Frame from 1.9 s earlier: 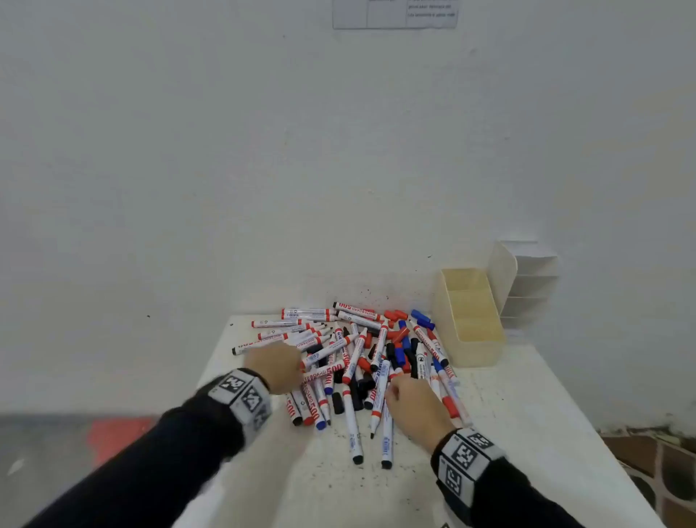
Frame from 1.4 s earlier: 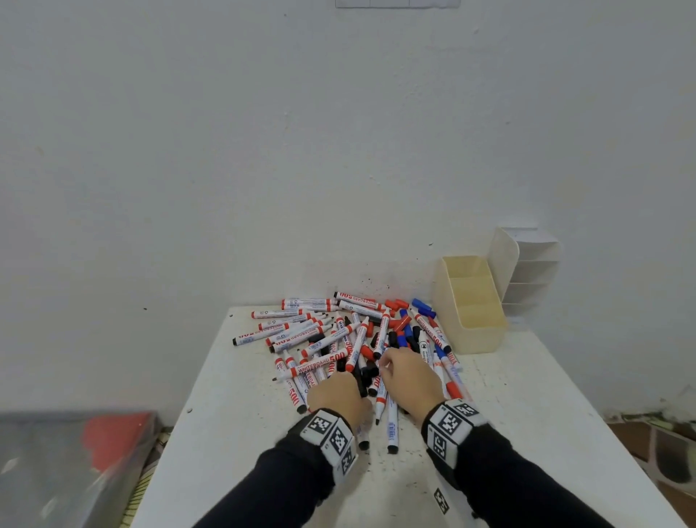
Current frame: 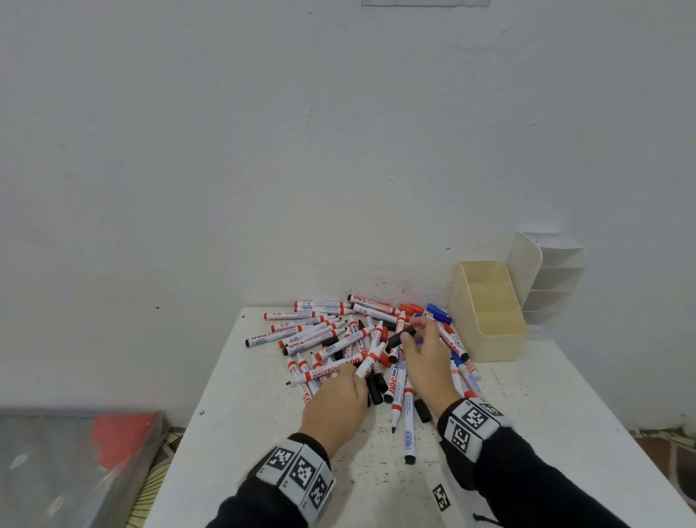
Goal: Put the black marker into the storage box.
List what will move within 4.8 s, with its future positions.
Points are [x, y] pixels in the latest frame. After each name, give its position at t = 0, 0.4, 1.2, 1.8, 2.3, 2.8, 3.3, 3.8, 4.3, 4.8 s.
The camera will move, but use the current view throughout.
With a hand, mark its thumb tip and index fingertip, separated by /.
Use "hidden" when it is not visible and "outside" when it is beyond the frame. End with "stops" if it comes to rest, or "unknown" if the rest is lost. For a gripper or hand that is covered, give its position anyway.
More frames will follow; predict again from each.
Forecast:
white marker with black tip: [370, 360] [372, 366] [371, 369] [383, 378] [391, 375] [437, 334] [492, 295] [498, 269] [477, 272] [472, 276]
white marker with black tip: [409, 426] [409, 426] [409, 426] [409, 426] [409, 426] [409, 434] [400, 373] [398, 372] [373, 328] [369, 308]
black marker cap: [422, 410] [422, 410] [422, 410] [415, 349] [404, 355] [463, 303] [503, 281] [510, 245] [485, 261] [473, 273]
left hand: [358, 369]/[360, 377] [367, 367]/[367, 382] [364, 372]/[362, 389] [380, 379]/[378, 394] [396, 373]/[395, 391] [417, 374]/[395, 359] [414, 409]/[404, 399] [419, 406]/[403, 403] [374, 334]/[366, 331] [365, 313]/[366, 325]
right hand: [406, 332]/[407, 317] [393, 337]/[390, 328] [421, 417]/[415, 392] [405, 352]/[419, 347] [405, 341]/[402, 349] [466, 289]/[462, 282] [498, 281]/[494, 273] [505, 249]/[503, 241] [482, 261]/[480, 254] [473, 301]/[477, 305]

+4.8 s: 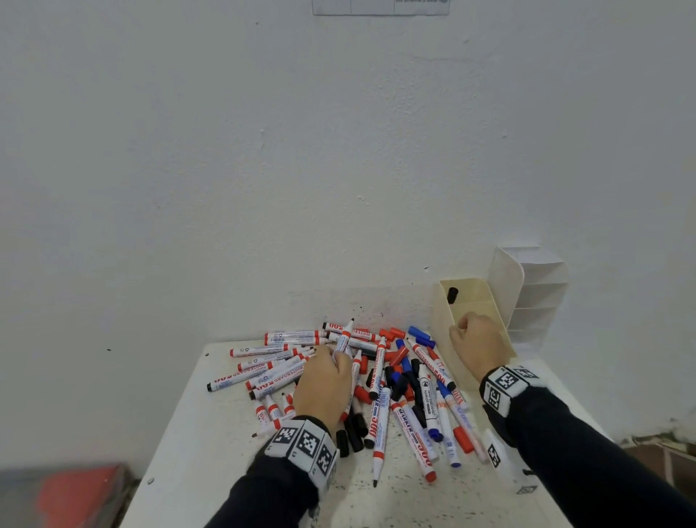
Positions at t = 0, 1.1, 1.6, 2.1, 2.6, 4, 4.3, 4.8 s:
white marker with black tip: [344, 340] [316, 363] [317, 375] [341, 387] [340, 393] [491, 273] [467, 291] [466, 296]
white marker with black tip: [381, 434] [381, 434] [381, 434] [381, 434] [381, 434] [381, 434] [386, 442] [396, 442]
black marker cap: hidden [351, 436] [343, 401] [373, 355] [366, 368] [507, 257] [478, 277] [468, 292]
left hand: [338, 347]/[341, 360] [308, 368]/[307, 368] [306, 383]/[309, 381] [327, 390]/[333, 397] [329, 390]/[334, 391] [372, 437]/[395, 411] [378, 442]/[398, 423] [395, 429]/[407, 422]
right hand: [456, 324]/[460, 328] [341, 458]/[327, 427] [349, 405]/[341, 397] [375, 348]/[372, 335] [366, 363]/[357, 351] [495, 256]/[494, 253] [470, 277]/[470, 269] [472, 292]/[472, 283]

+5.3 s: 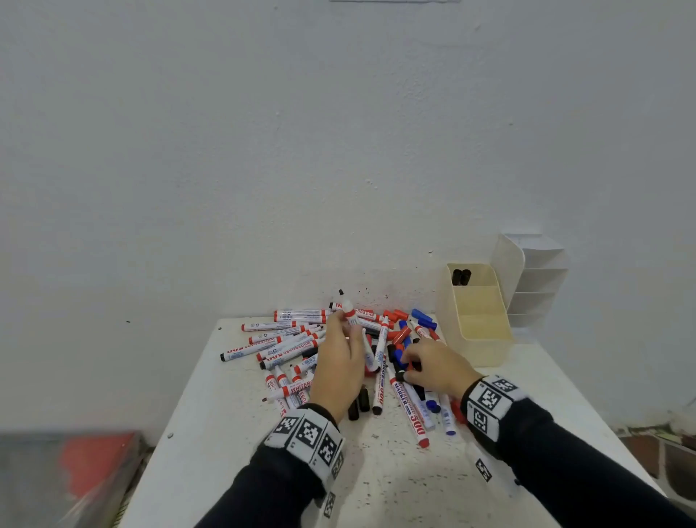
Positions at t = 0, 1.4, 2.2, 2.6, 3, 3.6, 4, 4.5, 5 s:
white marker with black tip: [348, 312] [340, 356] [342, 361] [342, 362] [346, 370] [358, 379] [381, 371] [452, 285] [481, 269]
black marker cap: [352, 408] [352, 408] [358, 404] [368, 361] [370, 351] [370, 359] [417, 317] [480, 260] [485, 262]
left hand: [358, 322]/[352, 309] [334, 358]/[334, 348] [334, 365]/[335, 355] [332, 367]/[336, 359] [337, 369]/[343, 355] [346, 377]/[357, 367] [384, 366]/[387, 390] [393, 347]/[390, 338] [385, 348]/[378, 340]
right hand: [401, 372]/[399, 360] [408, 366]/[394, 358] [348, 407]/[359, 401] [358, 370]/[362, 361] [381, 342]/[364, 336] [376, 351]/[361, 351] [378, 337]/[385, 364] [470, 256]/[465, 256] [479, 262]/[479, 252]

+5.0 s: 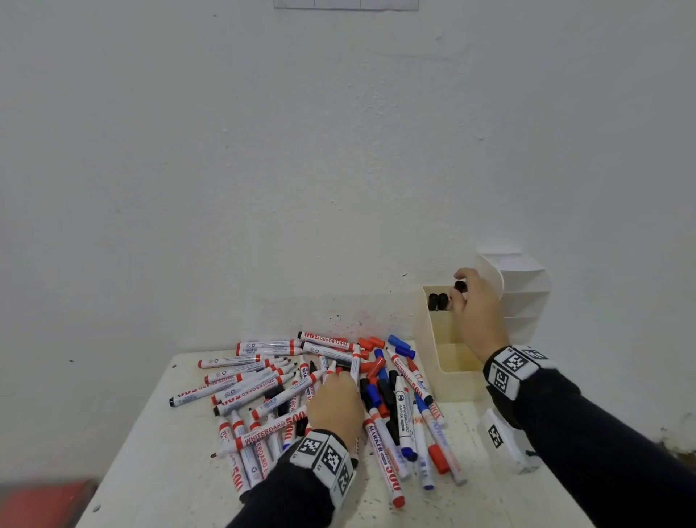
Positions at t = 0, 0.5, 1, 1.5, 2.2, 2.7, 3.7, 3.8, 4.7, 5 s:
white marker with black tip: [355, 369] [349, 347] [282, 366] [284, 402] [299, 414] [309, 412] [444, 276] [474, 264] [458, 303] [458, 303]
white marker with black tip: [354, 437] [354, 437] [354, 437] [354, 437] [354, 437] [354, 437] hidden hidden [312, 379] [289, 387]
black marker cap: [461, 286] [456, 294] [450, 301] stops
black marker cap: hidden hidden [332, 463] [327, 379] [319, 386] [325, 391] [468, 255] [480, 255] [459, 300] [459, 300]
left hand: [356, 385]/[349, 374] [348, 367]/[342, 375] [272, 377]/[271, 375] [265, 414]/[268, 425] [288, 419]/[299, 436] [298, 409]/[301, 441] [359, 412]/[356, 407] [359, 417]/[357, 414] [313, 386]/[300, 381] [287, 391]/[283, 396]
right hand: [455, 287]/[454, 275] [457, 294]/[451, 292] [317, 458]/[342, 441] [326, 378]/[323, 370] [324, 374]/[314, 367] [322, 367]/[326, 394] [455, 256]/[453, 252] [473, 258]/[472, 250] [351, 365]/[361, 357] [333, 383]/[350, 359]

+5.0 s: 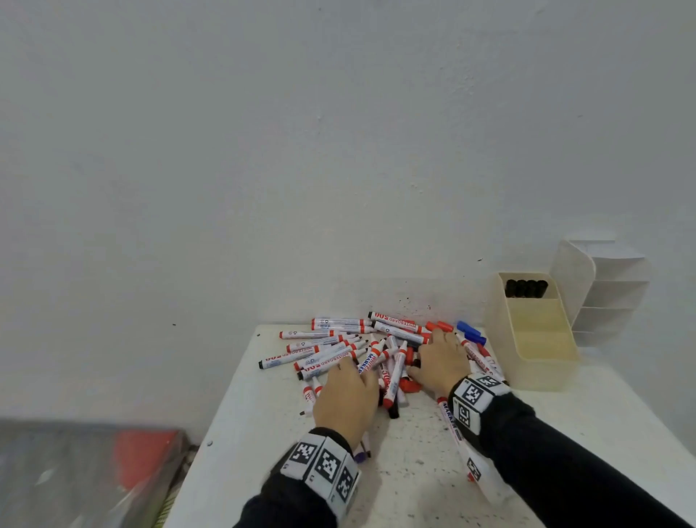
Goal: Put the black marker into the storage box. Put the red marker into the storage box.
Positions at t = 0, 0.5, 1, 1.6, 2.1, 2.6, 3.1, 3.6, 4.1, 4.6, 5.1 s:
white marker with black tip: [369, 359] [384, 362] [398, 371] [407, 368] [425, 363] [557, 253] [564, 265] [558, 279] [553, 291] stops
white marker with red tip: hidden hidden hidden hidden hidden hidden [402, 354] [408, 349] [397, 346] [377, 351] [369, 342]
black marker cap: [413, 363] [412, 340] [418, 353] [423, 352] [495, 297] [580, 234] [572, 252] [563, 270] [555, 288] stops
red marker cap: [409, 384] [409, 384] [409, 384] [409, 384] [409, 384] [409, 384] [409, 384] [409, 384] [409, 384] [414, 461] [425, 395]
white marker with red end: [458, 436] [458, 436] [458, 436] [458, 436] [458, 436] [458, 436] [458, 436] [458, 436] [458, 436] [384, 508] hidden
left hand: [368, 362]/[362, 367] [380, 364]/[376, 365] [394, 372]/[390, 378] [412, 363]/[406, 366] [423, 356]/[433, 385] [410, 371]/[398, 361] [400, 368]/[393, 356] [413, 357]/[401, 352] [397, 355]/[389, 351] [369, 361]/[366, 354] [365, 357]/[362, 349]
right hand: [405, 361]/[420, 340] [411, 341]/[400, 332] [415, 335]/[406, 340] [416, 328]/[408, 356] [429, 331]/[428, 352] [568, 236]/[561, 231] [567, 254]/[567, 244] [553, 295]/[552, 288] [436, 404]/[430, 394] [398, 481]/[393, 457] [422, 384]/[443, 401]

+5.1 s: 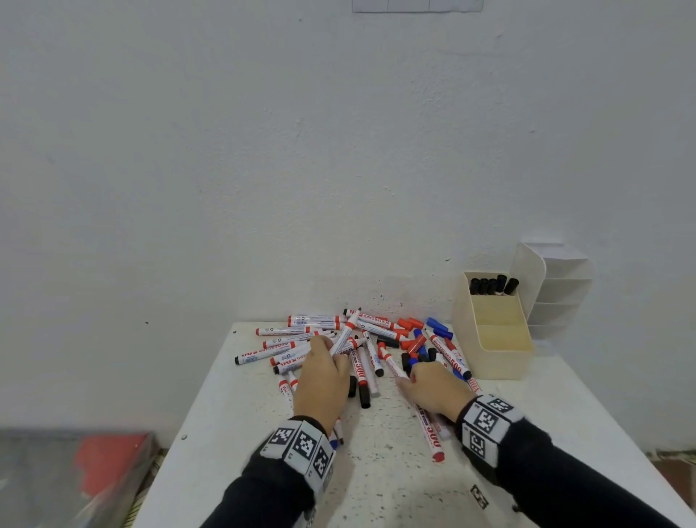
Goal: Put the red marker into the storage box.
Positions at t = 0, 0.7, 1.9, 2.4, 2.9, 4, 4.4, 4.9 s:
white marker with red tip: [344, 335] [372, 361] [494, 282] [487, 311] [488, 319] stops
white marker with red tip: hidden hidden [399, 354] [402, 350] [394, 346] [412, 393] [411, 389] [409, 386]
red marker cap: [389, 387] [403, 325] [510, 266] [493, 303] [493, 311] stops
red marker cap: [477, 422] [477, 422] [477, 422] [477, 422] [478, 424] [445, 367] [424, 373] [420, 370]
left hand: [339, 349]/[337, 342] [363, 367]/[362, 364] [399, 360]/[394, 358] [403, 360]/[397, 362] [391, 352]/[379, 350] [414, 394]/[404, 400] [405, 386]/[404, 402] [409, 377]/[408, 411]
right hand: [393, 375]/[412, 390] [398, 326]/[400, 317] [511, 262]/[506, 256] [485, 304]/[482, 300] [486, 433]/[471, 401] [437, 368]/[450, 364] [428, 359]/[416, 358] [423, 359]/[409, 358]

